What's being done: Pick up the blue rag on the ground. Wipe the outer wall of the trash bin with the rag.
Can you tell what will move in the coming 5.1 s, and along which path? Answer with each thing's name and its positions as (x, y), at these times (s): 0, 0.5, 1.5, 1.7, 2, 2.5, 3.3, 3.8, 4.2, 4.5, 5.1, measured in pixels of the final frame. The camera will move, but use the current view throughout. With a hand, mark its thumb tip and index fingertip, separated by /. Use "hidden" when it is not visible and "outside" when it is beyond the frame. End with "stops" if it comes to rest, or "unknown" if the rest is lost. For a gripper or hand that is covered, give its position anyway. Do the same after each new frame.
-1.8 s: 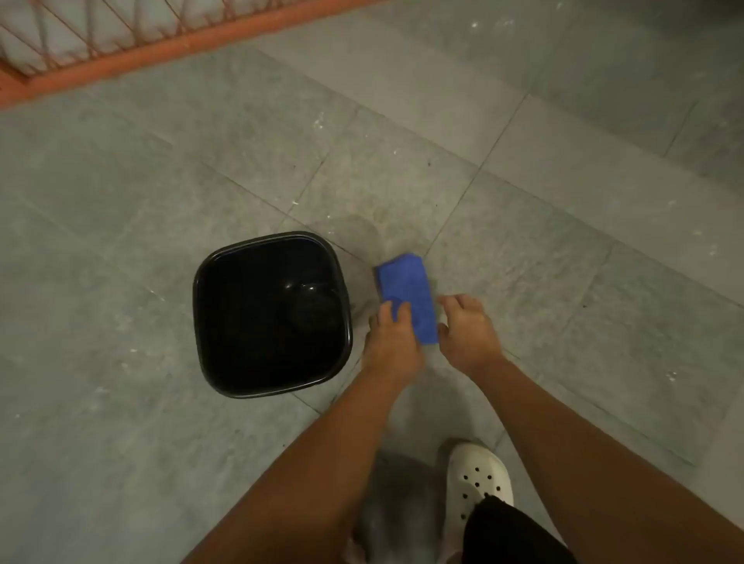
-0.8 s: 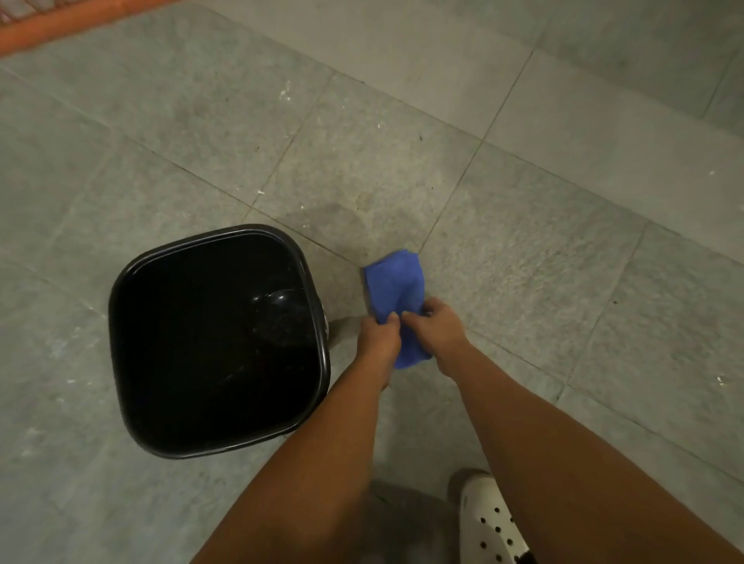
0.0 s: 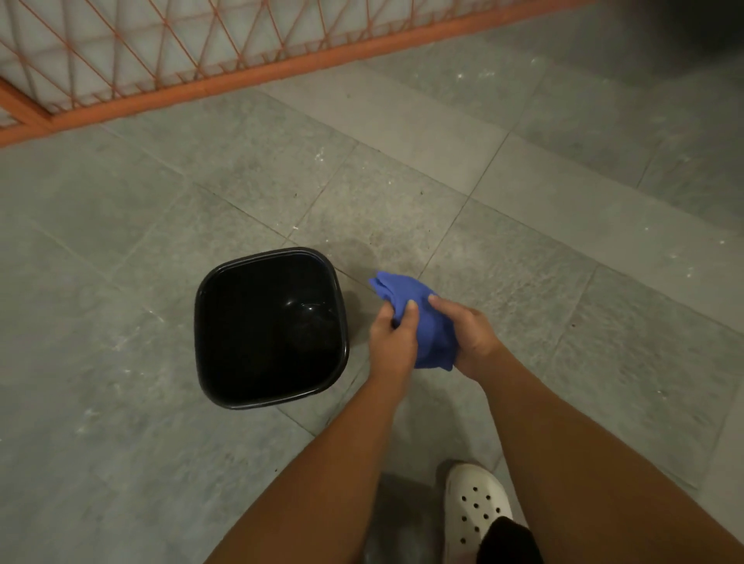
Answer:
blue rag: (421, 317) (432, 330) (398, 349) (379, 352) (382, 346) (363, 347) (351, 336) (355, 342) (352, 338) (341, 334) (357, 341)
black plastic trash bin: (271, 327) (271, 327) (243, 320) (255, 326) (278, 337) (269, 333) (269, 327) (267, 323) stops
left hand: (412, 302)/(413, 297) (377, 326)/(362, 311) (278, 326)/(267, 329) (262, 331)/(256, 335) (272, 342)/(272, 341) (270, 313)/(280, 325) (263, 307)/(276, 315) (271, 307)/(283, 308) (261, 304)/(275, 307) stops
right hand: (425, 303)/(420, 313) (435, 313)/(439, 303) (413, 332)/(410, 336) (393, 335)/(390, 332) (389, 351)/(386, 336) (364, 354)/(365, 341) (356, 356)/(356, 319) (361, 352)/(364, 317) (355, 350)/(356, 316) (342, 356)/(344, 318) (363, 353)/(363, 317)

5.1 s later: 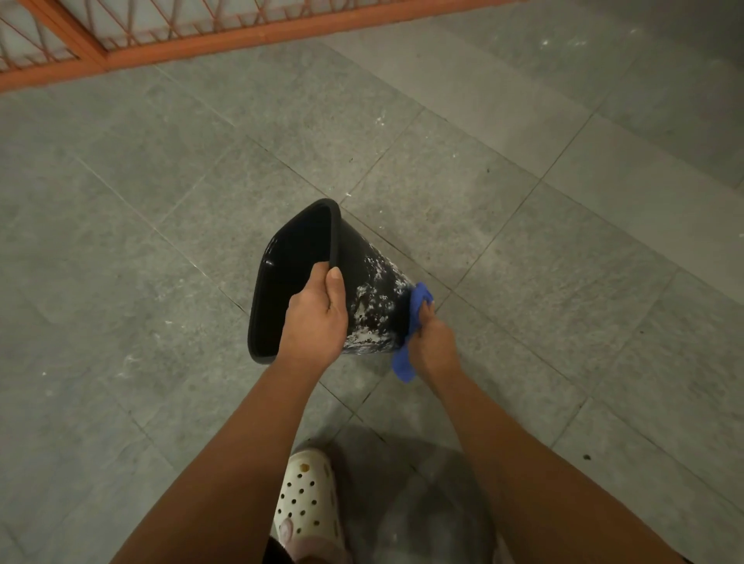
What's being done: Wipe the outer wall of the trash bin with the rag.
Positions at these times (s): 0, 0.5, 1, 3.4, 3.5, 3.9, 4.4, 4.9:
blue rag: (414, 320) (401, 307) (398, 304) hidden (375, 297) (373, 293) (372, 301) (362, 294)
left hand: (332, 266)/(342, 276) (323, 262)/(335, 275) (335, 263)/(344, 276) (320, 255)/(336, 274) (320, 253)/(336, 270) (326, 251)/(343, 267) (326, 256)/(344, 269) (331, 260)/(347, 274)
right hand: (421, 333)/(422, 296) (402, 339)/(404, 298) (391, 324)/(398, 298) unknown

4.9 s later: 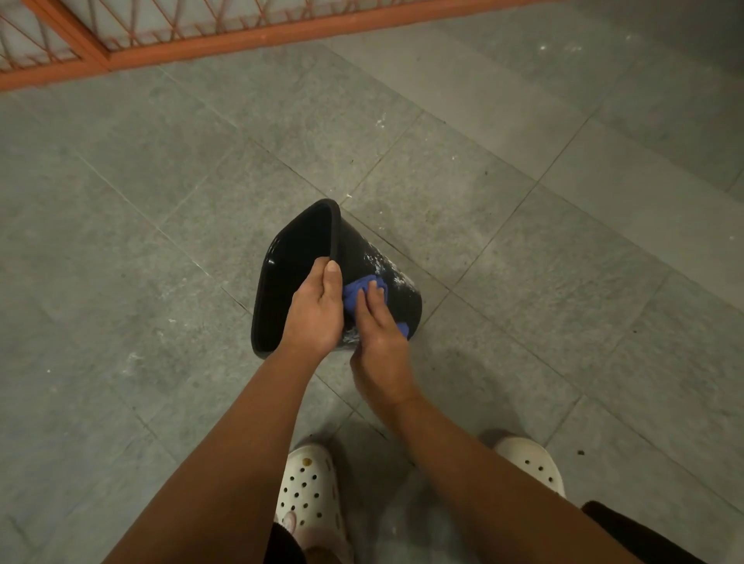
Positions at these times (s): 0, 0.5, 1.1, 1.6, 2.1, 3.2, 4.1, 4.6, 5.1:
blue rag: (363, 294) (354, 289) (363, 285) (360, 305) (360, 292) (365, 275) (377, 299) (363, 297) (371, 296)
black plastic trash bin: (331, 283) (329, 285) (329, 292) (327, 296) (329, 299) (328, 302) (329, 309) stops
left hand: (333, 261)/(349, 275) (328, 266)/(348, 276) (325, 279)/(343, 271) (319, 264)/(329, 248) (326, 276)/(332, 257) (329, 285)/(342, 273) (324, 271)/(329, 265) stops
right hand: (366, 330)/(361, 287) (361, 330)/(351, 286) (372, 314)/(366, 272) (363, 353)/(355, 307) (352, 328)/(352, 284) (372, 301)/(370, 262) (369, 337)/(373, 289) (357, 335)/(359, 288) (369, 338)/(369, 290)

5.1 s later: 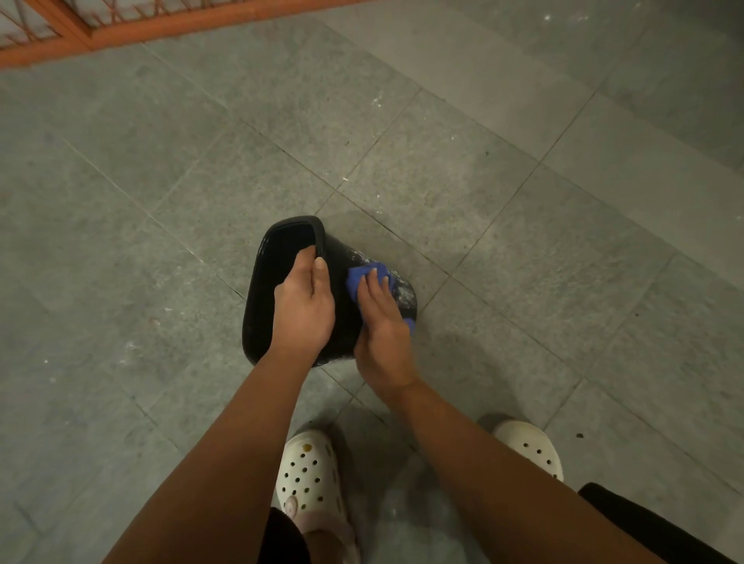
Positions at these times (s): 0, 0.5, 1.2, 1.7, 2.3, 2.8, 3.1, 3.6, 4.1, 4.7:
blue rag: (369, 281) (368, 283) (391, 293) (401, 297) (386, 290) (389, 289) (404, 322) (404, 325) (390, 299) (393, 295)
black plastic trash bin: (322, 294) (321, 294) (319, 295) (317, 294) (317, 298) (316, 299) (317, 298) (317, 306) stops
left hand: (318, 256)/(328, 250) (306, 254)/(316, 246) (308, 257)/(313, 246) (310, 259)/(315, 247) (300, 258)/(305, 248) (295, 258)/(301, 248) (308, 264)/(321, 262) (309, 242)/(322, 266) (295, 251)/(309, 273) (309, 260)/(319, 277)
right hand: (367, 324)/(367, 275) (363, 327)/(366, 275) (392, 326)/(398, 278) (398, 330)/(405, 285) (386, 325)/(388, 278) (388, 325)/(390, 277) (411, 324)/(409, 283) (410, 309)/(414, 285) (401, 315)/(396, 276) (397, 328)/(400, 284)

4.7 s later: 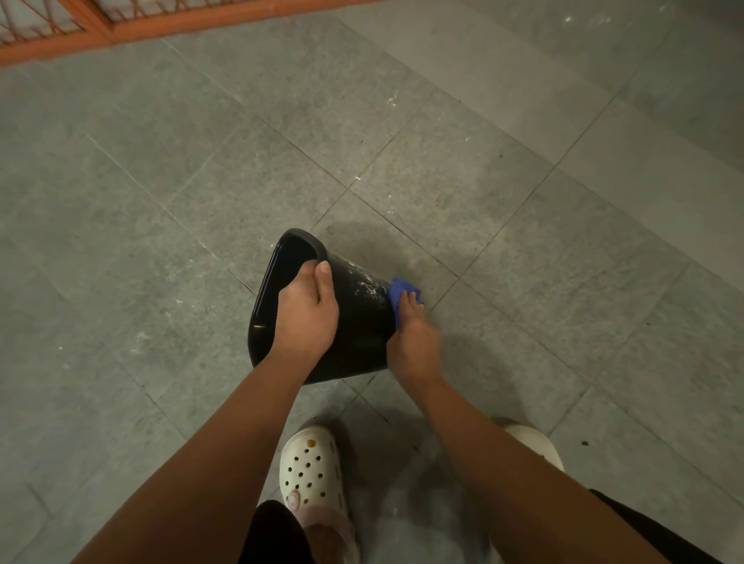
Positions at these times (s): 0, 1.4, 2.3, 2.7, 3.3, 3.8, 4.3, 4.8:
blue rag: (402, 297) (392, 296) (397, 298) (399, 312) (405, 314) (395, 315) (383, 309) (373, 320)
left hand: (321, 259)/(330, 276) (311, 273)/(322, 279) (315, 271)/(324, 274) (314, 271)/(328, 274) (332, 258)/(345, 285) (309, 261)/(328, 288) (317, 263)/(331, 274) (292, 271)/(313, 283)
right hand: (405, 330)/(410, 286) (396, 332)/(397, 289) (404, 332)/(398, 294) (402, 315)/(402, 291) (404, 347)/(409, 309) (401, 345)/(395, 307) (388, 337)/(384, 298) (375, 353)/(369, 313)

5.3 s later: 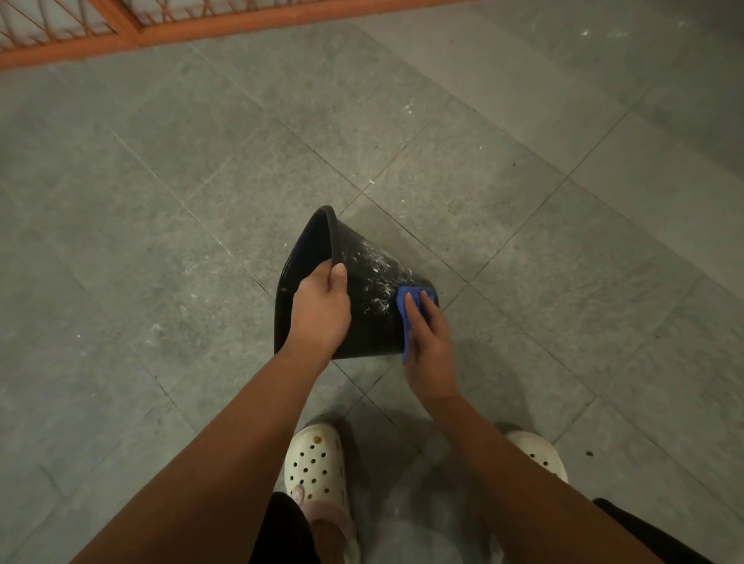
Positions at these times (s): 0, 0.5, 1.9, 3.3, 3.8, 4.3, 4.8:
blue rag: (412, 307) (389, 294) (391, 311) (380, 297) (374, 279) (375, 265) (390, 265)
left hand: (337, 261)/(355, 260) (324, 261)/(337, 244) (333, 259)/(346, 247) (338, 261)/(356, 252) (341, 264)/(367, 259) (353, 270)/(377, 250) (363, 274)/(372, 248)
right hand: (407, 336)/(410, 296) (387, 328)/(383, 280) (390, 344)/(367, 312) (373, 323)/(367, 291) (384, 307)/(375, 268) (386, 293)/(379, 254) (395, 292)/(393, 254)

